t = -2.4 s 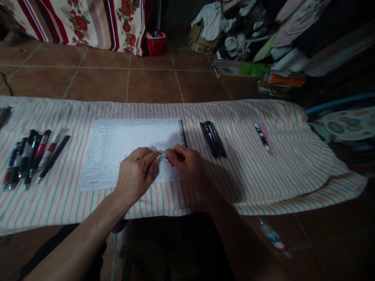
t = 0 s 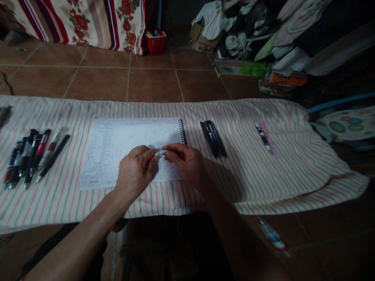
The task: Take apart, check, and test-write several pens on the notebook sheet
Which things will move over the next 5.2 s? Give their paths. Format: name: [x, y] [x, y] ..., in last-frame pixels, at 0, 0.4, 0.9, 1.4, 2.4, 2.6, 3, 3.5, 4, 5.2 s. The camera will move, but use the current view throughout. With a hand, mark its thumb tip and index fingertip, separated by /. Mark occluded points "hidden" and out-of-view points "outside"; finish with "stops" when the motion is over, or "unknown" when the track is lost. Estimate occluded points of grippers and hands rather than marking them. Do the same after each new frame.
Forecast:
pale green and white pen: [160, 153] [160, 154] [161, 154] [160, 150] [160, 152] [159, 152] [160, 150] [160, 150] [160, 150] [165, 142]
left hand: [157, 156]/[159, 152] [157, 157]/[160, 152] [157, 157]/[161, 152] [158, 154]/[159, 149] [157, 155]/[160, 151] [156, 155]/[160, 150] [157, 152]/[159, 149] [157, 153]/[160, 149] [158, 153]/[159, 149] [156, 158]/[163, 141]
right hand: [165, 152]/[162, 150] [164, 153]/[162, 150] [165, 152]/[162, 151] [162, 149]/[162, 148] [160, 148]/[161, 153] [160, 149]/[162, 154] [164, 146]/[160, 144] [163, 145]/[161, 147] [162, 147]/[161, 146] [180, 127]/[179, 125]

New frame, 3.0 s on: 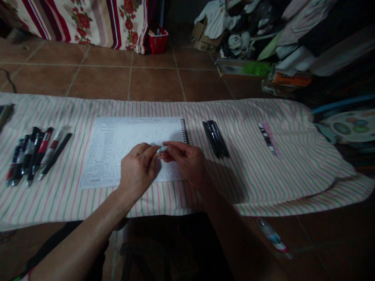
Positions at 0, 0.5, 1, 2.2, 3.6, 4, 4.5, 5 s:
pale green and white pen: [162, 150] [162, 150] [162, 149] [167, 142] [169, 139] [169, 140] [167, 141] [169, 143]
left hand: [159, 152]/[161, 149] [159, 153]/[162, 149] [160, 153]/[161, 149] [158, 158]/[166, 140] [165, 175]/[176, 161] [166, 177]/[177, 162] [168, 179]/[177, 166] [169, 181]/[178, 168]
right hand: [166, 145]/[162, 143] [166, 145]/[163, 146] [164, 146]/[163, 146] [183, 127]/[181, 125] [170, 125]/[163, 125] [169, 125]/[163, 126] [167, 127]/[160, 130] [168, 130]/[161, 131]

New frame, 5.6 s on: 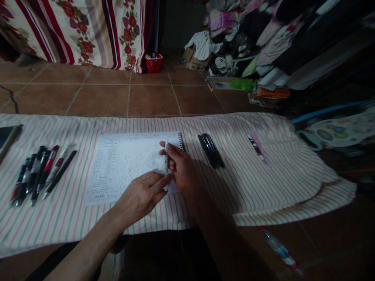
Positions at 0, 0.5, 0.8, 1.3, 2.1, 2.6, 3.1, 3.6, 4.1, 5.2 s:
pale green and white pen: [167, 158] [161, 158] [159, 158] [161, 154] [167, 137] [167, 138] [166, 138] [169, 137] [168, 139] [176, 134]
left hand: [166, 192]/[174, 176] [162, 187]/[172, 175] [161, 184]/[168, 178] [162, 185]/[169, 168] [158, 165]/[158, 152] [158, 165]/[158, 153] [158, 165]/[158, 153] stops
right hand: [167, 145]/[161, 144] [159, 147]/[152, 145] [158, 148]/[157, 140] [159, 151]/[154, 141] [152, 136]/[151, 140] [154, 138]/[153, 142] [154, 139]/[153, 142] [158, 139]/[157, 141] [158, 139]/[156, 141] [169, 146]/[172, 136]

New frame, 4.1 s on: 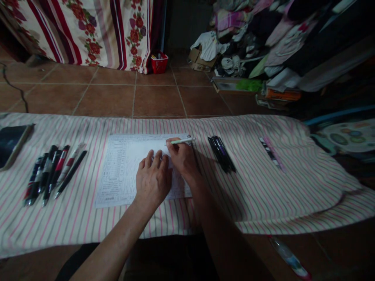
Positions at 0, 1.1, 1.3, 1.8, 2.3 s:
pale green and white pen: [179, 141] [187, 136] [189, 139] [237, 139] [279, 151]
right hand: [169, 142]/[166, 143] [180, 149]/[183, 139] [186, 152]/[187, 144] [238, 152]/[234, 148] [286, 160]/[287, 155]

